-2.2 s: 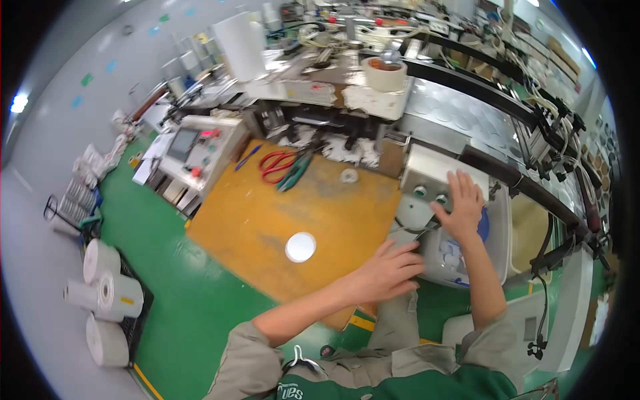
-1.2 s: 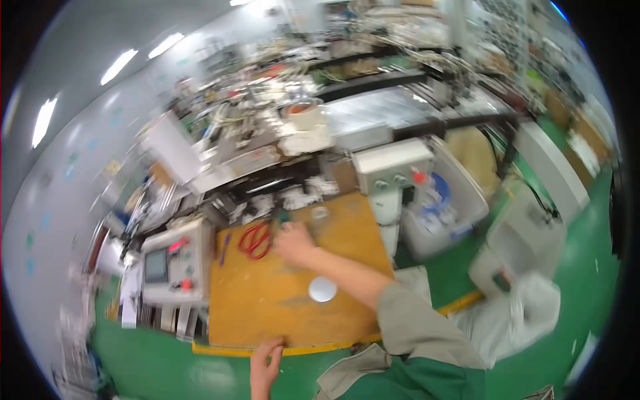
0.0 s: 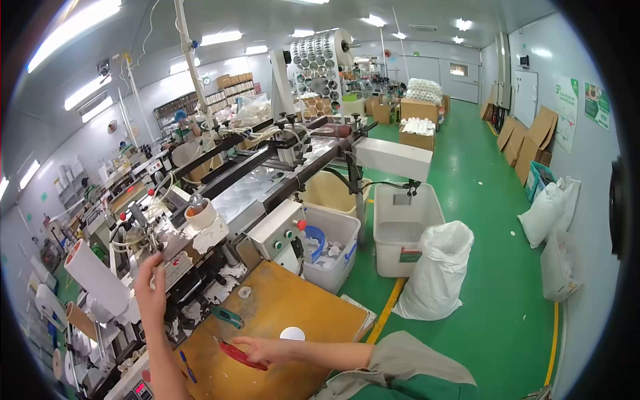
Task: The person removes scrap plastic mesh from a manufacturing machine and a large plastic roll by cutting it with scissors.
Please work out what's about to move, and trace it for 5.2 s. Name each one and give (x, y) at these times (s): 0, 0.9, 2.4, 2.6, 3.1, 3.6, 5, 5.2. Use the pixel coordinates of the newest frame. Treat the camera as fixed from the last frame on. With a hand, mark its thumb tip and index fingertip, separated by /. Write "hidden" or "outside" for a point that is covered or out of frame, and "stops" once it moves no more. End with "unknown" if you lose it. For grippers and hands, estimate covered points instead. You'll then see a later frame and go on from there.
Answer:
red-handled scissors: (233, 351) (285, 325) (240, 336) (250, 354) outside outside (546, 283) (547, 254)
left hand: (160, 270)/(157, 256) (188, 230)/(183, 231) (225, 372)/(214, 380) outside outside unknown
right hand: (250, 363)/(231, 341) (287, 336)/(272, 321) (243, 361)/(214, 341) (253, 380)/(226, 366) outside outside (548, 285)/(550, 271) (550, 254)/(550, 243)

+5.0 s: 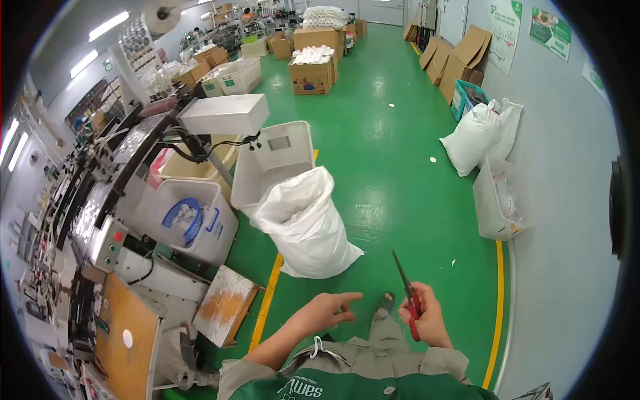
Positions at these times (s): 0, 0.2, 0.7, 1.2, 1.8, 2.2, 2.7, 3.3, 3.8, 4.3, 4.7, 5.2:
red-handled scissors: (410, 295) (434, 227) (410, 117) (379, 73) (318, 55) (289, 55) (240, 62) (179, 69) (164, 90) (180, 71) stops
piece of clear tape: hidden hidden hidden hidden hidden hidden hidden (199, 69) (188, 79) stops
left hand: (353, 317)/(360, 295) (390, 250)/(391, 228) (386, 134)/(379, 122) (360, 78)/(356, 74) (316, 65)/(312, 67) (288, 60)/(286, 62) (253, 65)/(251, 68) (202, 68)/(201, 70) (189, 78)/(189, 80) stops
right hand: (399, 312)/(408, 286) (429, 241)/(432, 220) (409, 125)/(407, 113) (379, 78)/(377, 72) (322, 57)/(316, 54) (292, 57)/(286, 56) (245, 63)/(238, 63) (183, 70)/(176, 69) (168, 89)/(156, 89) (180, 68)/(180, 75) stops

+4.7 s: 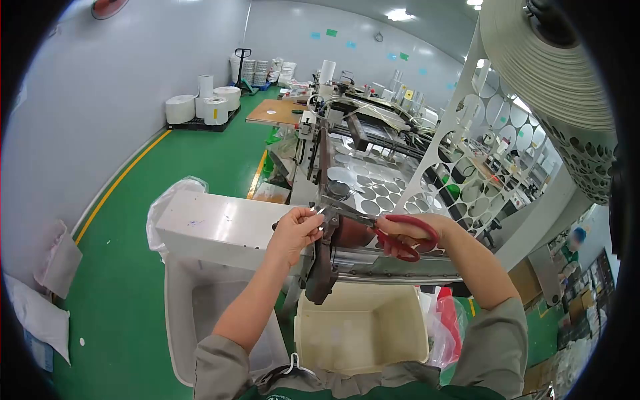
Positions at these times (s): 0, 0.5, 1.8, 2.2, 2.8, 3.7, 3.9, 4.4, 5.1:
red-handled scissors: (382, 226) (410, 248) (525, 178) (513, 236) (479, 315) (555, 235) (556, 221) (561, 221) (556, 216)
perforated plastic mesh sheet: (470, 160) (470, 160) (466, 209) (461, 231) (453, 260) (458, 220) (451, 243) (456, 213) (458, 210)
piece of clear tape: (324, 208) (333, 227) hidden hidden hidden hidden hidden hidden hidden
left hand: (320, 215)/(316, 212) (334, 235)/(328, 234) (467, 85)/(458, 85) unknown
right hand: (379, 214)/(378, 240) (413, 248)/(406, 253) (527, 165)/(526, 160) unknown

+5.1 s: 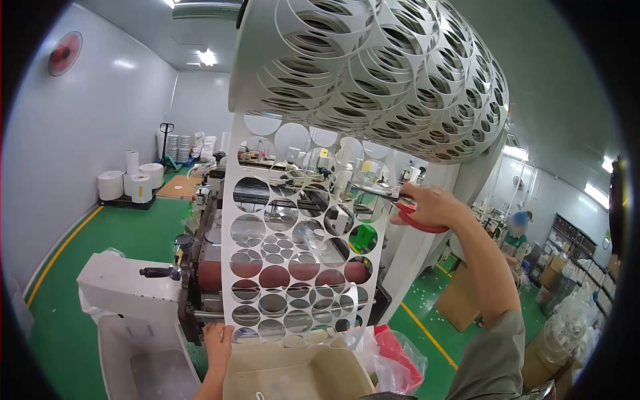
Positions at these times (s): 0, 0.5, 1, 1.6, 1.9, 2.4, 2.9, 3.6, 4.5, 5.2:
red-handled scissors: (402, 204) (325, 210) (257, 215) (227, 226) (199, 217) (247, 210) (278, 205) hidden (375, 390) (375, 387)
perforated plastic mesh sheet: (302, 240) (310, 242) (309, 248) (305, 250) (306, 256) (302, 263) (289, 348) stops
large roll of scrap plastic mesh: (370, 75) (370, 75) (370, 75) (370, 75) (370, 75) (370, 75) (370, 75) (370, 75) (370, 75) (327, 112)
left hand: (231, 329)/(226, 331) (232, 330)/(228, 330) (232, 331)/(228, 332) (232, 331)/(227, 334) (232, 331)/(227, 333) (232, 337)/(227, 338) (231, 143)/(224, 138) (198, 136)/(195, 119) (218, 161)/(218, 143) (237, 111)/(227, 96)
right hand: (395, 222)/(409, 196) (378, 218)/(392, 214) (357, 216)/(378, 191) (320, 227)/(345, 211) (315, 220)/(334, 203) (268, 219)/(283, 209) (279, 233)/(282, 208) outside (379, 369)/(387, 364) (456, 110)/(481, 70)

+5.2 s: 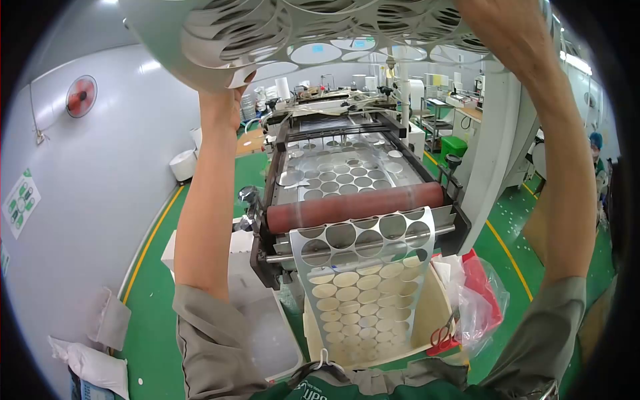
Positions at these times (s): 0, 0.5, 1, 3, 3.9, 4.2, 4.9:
large roll of scrap plastic mesh: (335, 25) (329, 36) (323, 47) (352, 2) outside outside (336, 24)
left hand: (235, 61)/(223, 53) (232, 67)/(233, 59) (256, 67)/(251, 53) unknown

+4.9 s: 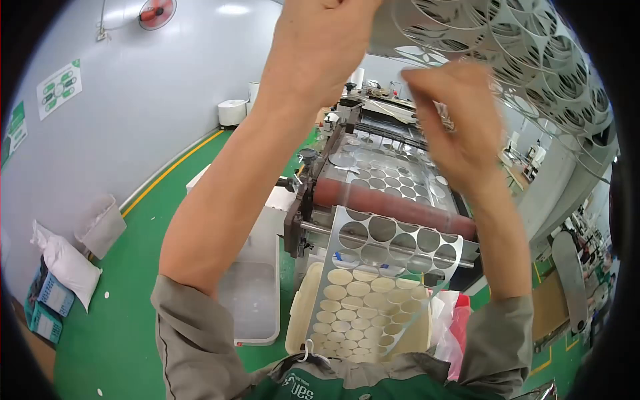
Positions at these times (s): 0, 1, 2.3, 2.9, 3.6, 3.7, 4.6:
large roll of scrap plastic mesh: (495, 60) outside hidden hidden hidden hidden hidden
piece of clear tape: hidden hidden (399, 1) outside (440, 10) (442, 12) (427, 12)
left hand: outside outside outside outside outside outside outside/(405, 3)
right hand: (419, 88)/(412, 72) (315, 141)/(318, 149) (420, 1)/(465, 7) outside/(458, 8) (431, 21)/(470, 16) (441, 29)/(475, 22) (430, 43)/(451, 15)

